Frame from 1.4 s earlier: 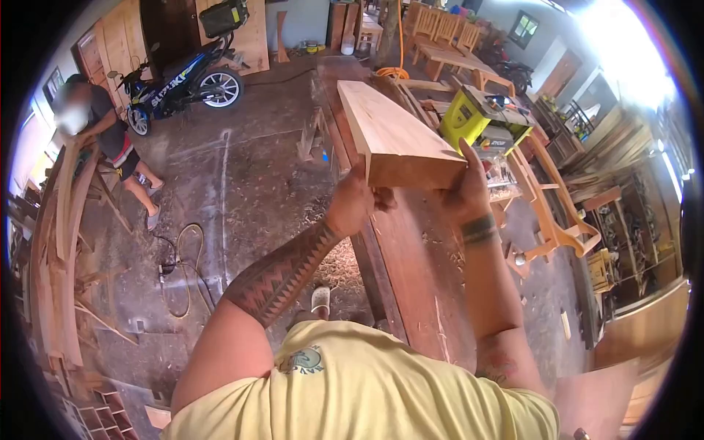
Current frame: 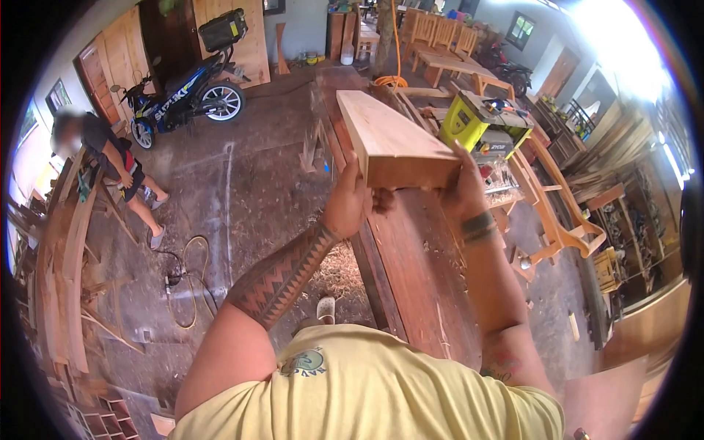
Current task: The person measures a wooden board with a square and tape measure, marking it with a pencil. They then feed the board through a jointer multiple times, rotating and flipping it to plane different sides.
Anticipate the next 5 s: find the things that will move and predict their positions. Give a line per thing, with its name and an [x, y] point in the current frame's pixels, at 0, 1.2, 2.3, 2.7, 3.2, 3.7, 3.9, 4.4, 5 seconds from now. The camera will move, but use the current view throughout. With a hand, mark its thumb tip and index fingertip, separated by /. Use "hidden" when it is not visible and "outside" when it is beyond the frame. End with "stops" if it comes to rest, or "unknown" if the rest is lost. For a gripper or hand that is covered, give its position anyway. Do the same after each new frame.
long wooden board: [385, 134] [336, 177] [329, 183] [334, 159] [333, 141] [337, 139] [330, 152] [313, 186] [303, 186]
try square with yellow handle: hidden hidden [481, 303] [335, 119] [326, 99] [328, 102] [329, 112] stops
left hand: [348, 152]/[391, 176] [314, 213]/[329, 224] [309, 220]/[332, 229] [308, 196]/[337, 200] [302, 174]/[339, 183] [300, 174]/[342, 187] [297, 191]/[328, 198] [272, 232]/[304, 246] [269, 227]/[298, 239]
right hand: [455, 141]/[431, 146] [326, 244]/[316, 250] [496, 327]/[503, 313] [359, 134]/[360, 135] [357, 108]/[357, 115] [360, 110]/[357, 116] [362, 113]/[359, 118] [351, 125]/[351, 124] [347, 123]/[352, 126]

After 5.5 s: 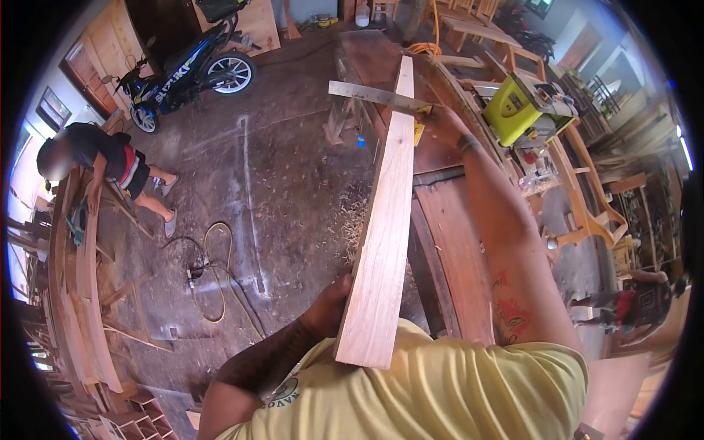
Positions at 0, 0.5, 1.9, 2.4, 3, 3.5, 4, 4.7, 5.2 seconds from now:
long wooden board: [388, 214] [386, 213] [392, 216] [394, 215] [395, 213] [396, 213] [384, 200] [417, 206] [430, 227]
try square with yellow handle: [389, 99] [389, 101] [388, 129] [389, 128] [390, 127] [391, 127] [391, 126] hidden hidden
left hand: [352, 276]/[380, 278] [346, 273]/[378, 274] [359, 268]/[386, 268] [363, 267]/[389, 267] [363, 264]/[390, 265] [364, 264]/[390, 265] [354, 265]/[386, 280] [390, 257]/[410, 274] [400, 270]/[419, 284]
right hand: [415, 120]/[418, 119] [415, 120]/[416, 119] [421, 150]/[421, 147] [421, 149]/[421, 146] [422, 149]/[422, 145] [423, 148]/[423, 144] [423, 147]/[425, 141] outside [474, 419]/[471, 419]

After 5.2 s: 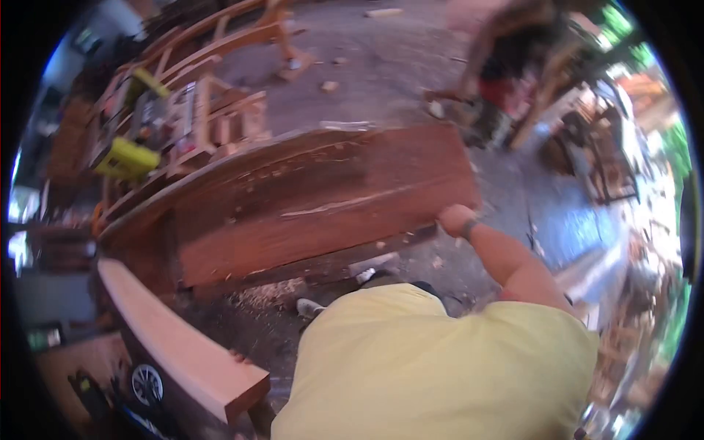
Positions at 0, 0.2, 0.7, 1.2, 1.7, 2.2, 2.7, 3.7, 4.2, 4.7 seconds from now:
long wooden board: [176, 343] [182, 348] [177, 348] [177, 345] [178, 343] [180, 346] [188, 329] [210, 298] [248, 320] [361, 260]
left hand: [216, 359]/[227, 343] [224, 369]/[231, 352] [225, 370]/[235, 352] [225, 370]/[233, 348] [226, 367]/[239, 347] [230, 367]/[238, 347] [242, 352]/[254, 328] [145, 309]/[160, 300] [184, 324]/[194, 301] [294, 284]/[309, 250]
right hand: [447, 224]/[448, 225] [445, 224]/[444, 221] [445, 223]/[441, 219] [443, 224]/[439, 219] [424, 229]/[417, 225] [405, 239]/[401, 227] [267, 324]/[277, 333] [361, 273]/[370, 274] [425, 329]/[411, 273] [571, 247]/[574, 204]

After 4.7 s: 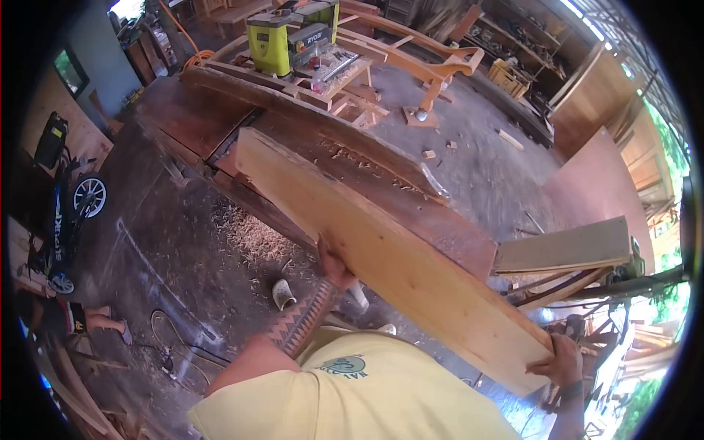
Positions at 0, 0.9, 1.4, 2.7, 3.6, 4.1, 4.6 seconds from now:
long wooden board: [385, 258] [412, 226] [438, 242] [426, 215] [415, 208] [410, 204] [401, 199]
left hand: [318, 233]/[349, 224] [418, 212]/[400, 218] [449, 234]/[432, 243] [434, 201]/[403, 216] [417, 193]/[387, 207] [416, 190]/[384, 206] [406, 184]/[377, 200]
right hand: [527, 373]/[550, 341] [513, 302]/[522, 283] [516, 308]/[522, 292] [507, 275]/[506, 249] [498, 268]/[497, 242] [494, 266]/[493, 240] [487, 260]/[485, 235]

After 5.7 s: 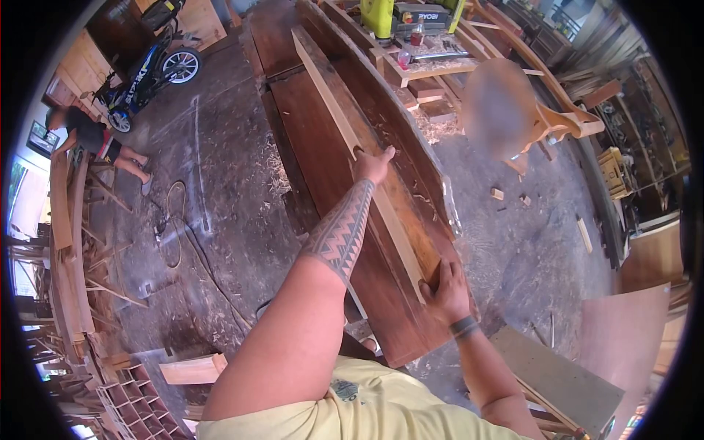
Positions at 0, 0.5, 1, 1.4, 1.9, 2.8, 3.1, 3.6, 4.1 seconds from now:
long wooden board: [366, 152] [357, 138] [351, 124] [345, 114] [334, 102] [326, 83] [324, 80] [324, 71] [315, 57]
left hand: [392, 149]/[354, 149] [378, 138]/[371, 147] [368, 121]/[363, 134] [347, 157]/[336, 143] [335, 177]/[330, 151] stops
right hand: [425, 285]/[444, 258] [416, 263]/[434, 237] [406, 236]/[425, 212] [397, 218]/[416, 195] [387, 194]/[405, 173] [372, 155]/[387, 141] [367, 145]/[382, 131] [358, 130]/[374, 120] [350, 117]/[365, 108]

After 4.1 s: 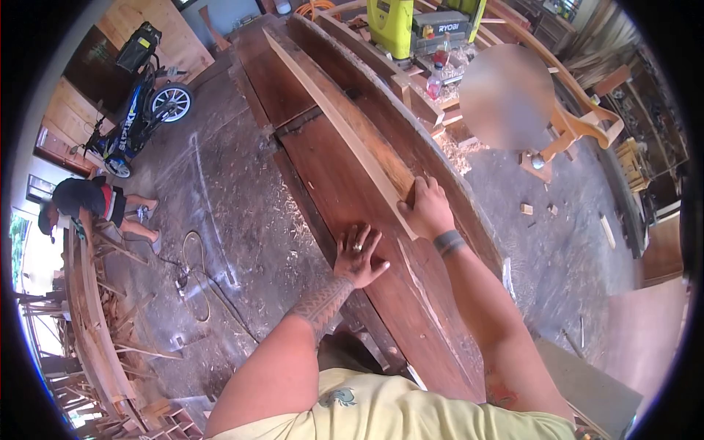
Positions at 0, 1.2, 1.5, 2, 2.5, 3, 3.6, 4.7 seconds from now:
long wooden board: [343, 119] [323, 88] [318, 83] [309, 76] [303, 69] [297, 70] [293, 66] [288, 58]
right hand: [403, 204]/[419, 189] [376, 164]/[391, 146] [370, 155]/[383, 141] [359, 141]/[372, 126] [348, 128]/[362, 116] [338, 117]/[352, 105] [330, 106]/[344, 95] [316, 90]/[329, 82]

